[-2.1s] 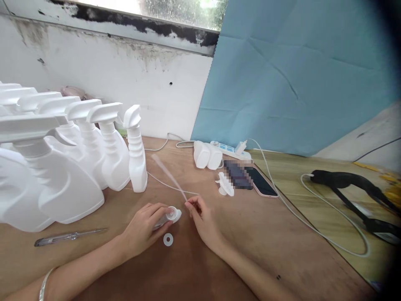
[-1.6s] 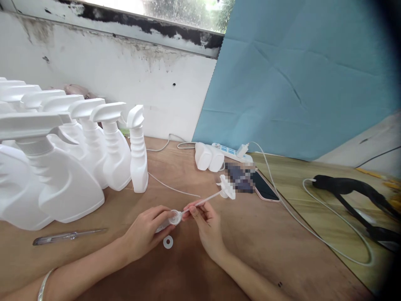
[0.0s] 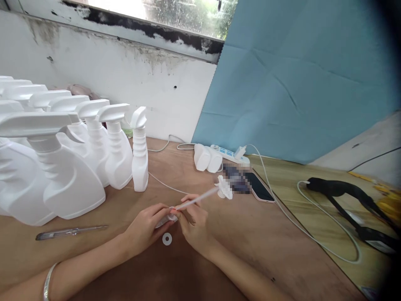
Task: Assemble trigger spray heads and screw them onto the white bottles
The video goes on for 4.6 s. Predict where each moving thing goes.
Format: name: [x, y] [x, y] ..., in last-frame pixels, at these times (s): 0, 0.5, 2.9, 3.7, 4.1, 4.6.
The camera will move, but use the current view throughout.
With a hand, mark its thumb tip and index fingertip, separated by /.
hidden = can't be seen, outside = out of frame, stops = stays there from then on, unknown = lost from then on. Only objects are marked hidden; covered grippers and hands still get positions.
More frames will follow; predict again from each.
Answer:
white trigger spray head: [169, 219] [168, 219] [166, 215] [142, 196] [145, 196] [150, 197]
white plastic bottle: [201, 157] [201, 157] [277, 136] [206, 182] [205, 185] [209, 189]
thin translucent dip tube: [200, 197] [192, 189] [176, 201] hidden hidden hidden
left hand: [171, 221]/[177, 215] [171, 221]/[176, 216] [165, 220]/[169, 208] [157, 197]/[150, 186] [158, 193]/[151, 188] [162, 201]/[159, 192]
right hand: [177, 208]/[174, 214] [176, 209]/[173, 218] [347, 83]/[391, 29] [245, 174]/[239, 165] [226, 196]/[235, 175] [236, 188]/[241, 191]

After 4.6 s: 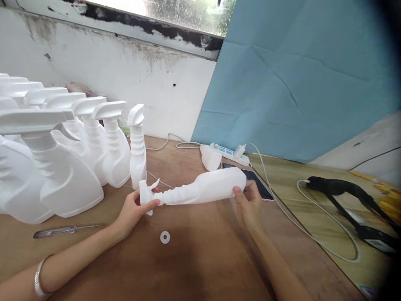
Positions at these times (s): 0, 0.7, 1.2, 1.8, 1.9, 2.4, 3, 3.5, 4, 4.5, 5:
white trigger spray head: [148, 196] [144, 195] [146, 195] [152, 201] [154, 204] [158, 230] [153, 206] [154, 209] [154, 208] [197, 140] [168, 128]
white plastic bottle: [207, 187] [205, 191] [206, 193] [207, 197] [207, 201] [209, 208] [210, 202] [210, 203] [202, 204] [183, 185] [159, 172]
left hand: [159, 199]/[157, 190] [154, 192]/[155, 191] [160, 201]/[157, 191] [164, 211]/[162, 196] [165, 214]/[164, 200] [160, 229]/[171, 215] [165, 218]/[165, 207] [166, 218]/[162, 212] [156, 225]/[163, 204] [165, 258]/[173, 240] [164, 249]/[173, 238]
right hand: [234, 187]/[239, 189] [235, 196]/[234, 175] [249, 185]/[240, 185] [238, 186]/[244, 191] [236, 185]/[242, 191] [227, 183]/[236, 195] [245, 190]/[251, 195] [186, 219]/[188, 209] [177, 206]/[169, 193] [177, 166]/[189, 152] [154, 147]/[160, 135]

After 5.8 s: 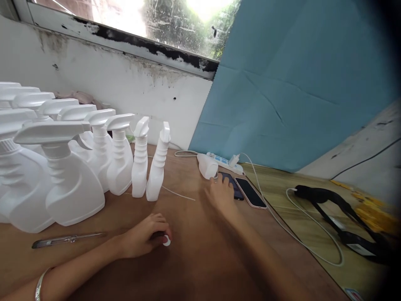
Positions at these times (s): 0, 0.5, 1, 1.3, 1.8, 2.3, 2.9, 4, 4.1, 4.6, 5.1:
white trigger spray head: [206, 192] [197, 194] [173, 230] [176, 228] [175, 226] [175, 226] [175, 224] [179, 225] [179, 225] [176, 226] [171, 225]
thin translucent dip tube: [172, 192] [172, 192] [172, 192] [172, 192] [172, 192] [172, 192] [172, 192] [182, 189] [180, 184] [207, 190] [219, 202]
small white ring gasket: [167, 240] [168, 227] [167, 224] [166, 226] [170, 227] [170, 228] [168, 226] hidden hidden hidden hidden
left hand: [167, 239]/[171, 244] [170, 225]/[169, 227] [169, 220]/[166, 221] [171, 226]/[170, 226] [171, 237]/[167, 232] [170, 237]/[174, 234] [168, 235]/[170, 230] [167, 233]/[174, 226] stops
right hand: [209, 187]/[212, 182] [199, 195]/[199, 177] [173, 239]/[170, 228] [173, 236]/[171, 222] [175, 242]/[172, 229] [171, 242]/[168, 229] [169, 237]/[169, 228] [195, 202]/[193, 208] [197, 200]/[195, 205] [192, 207]/[189, 211] [180, 218]/[176, 220]

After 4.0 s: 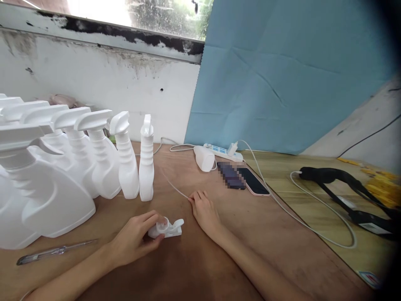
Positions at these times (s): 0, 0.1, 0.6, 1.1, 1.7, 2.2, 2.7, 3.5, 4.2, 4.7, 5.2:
white plastic bottle: [204, 158] [204, 158] [204, 158] [204, 158] [204, 158] [204, 158] [204, 158] hidden hidden hidden [270, 142]
thin translucent dip tube: [174, 186] [171, 180] [198, 185] [214, 197] [215, 198] [208, 194] [194, 182] [192, 184] [182, 184] [198, 185] [172, 214]
left hand: [160, 234]/[167, 226] [160, 234]/[167, 226] [160, 235]/[167, 228] [160, 236]/[166, 228] [161, 236]/[161, 232] [164, 233]/[161, 231] [164, 235]/[165, 228] stops
right hand: [191, 197]/[190, 203] [193, 195]/[191, 200] [184, 204]/[182, 208] [173, 217]/[169, 220] [168, 219]/[165, 224] [165, 216]/[162, 224] [188, 186]/[194, 172] unknown

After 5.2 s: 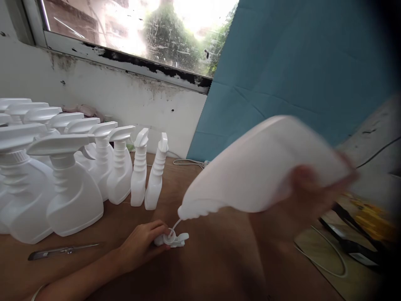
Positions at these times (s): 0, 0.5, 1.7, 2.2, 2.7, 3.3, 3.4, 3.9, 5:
white trigger spray head: [172, 239] [151, 222] [148, 214] [148, 217] [149, 219] [148, 221] [149, 222] stops
white plastic bottle: [263, 170] [204, 196] [194, 201] [192, 202] [194, 197] [195, 200] [196, 200] [196, 204] [194, 208]
left hand: [167, 245]/[171, 238] [160, 222]/[156, 211] [160, 214]/[156, 209] [161, 215]/[157, 209] [162, 216]/[157, 211] [161, 215]/[158, 211] [161, 214]/[158, 212] [165, 221]/[161, 218] [162, 228]/[160, 221]
right hand: [275, 166]/[295, 157] [230, 192]/[234, 193] [217, 202]/[217, 197] [210, 205]/[217, 196] [216, 206]/[219, 194] [214, 208]/[217, 194] [212, 208]/[216, 195] [217, 202]/[220, 199] [215, 202]/[209, 196]

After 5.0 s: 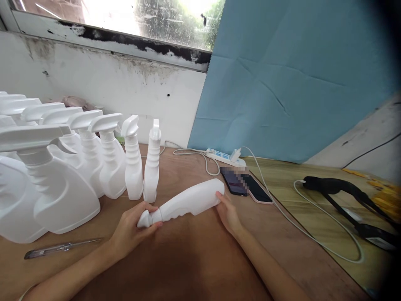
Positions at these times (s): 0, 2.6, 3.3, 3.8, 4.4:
white trigger spray head: [148, 219] [188, 137] [214, 137] [209, 140] [225, 139]
white plastic bottle: [194, 200] [184, 181] [187, 189] [197, 206] [190, 189]
right hand: [217, 192]/[211, 186] [175, 148]/[182, 141] [196, 137]/[195, 145] [196, 146]/[196, 154] [210, 135]/[211, 141]

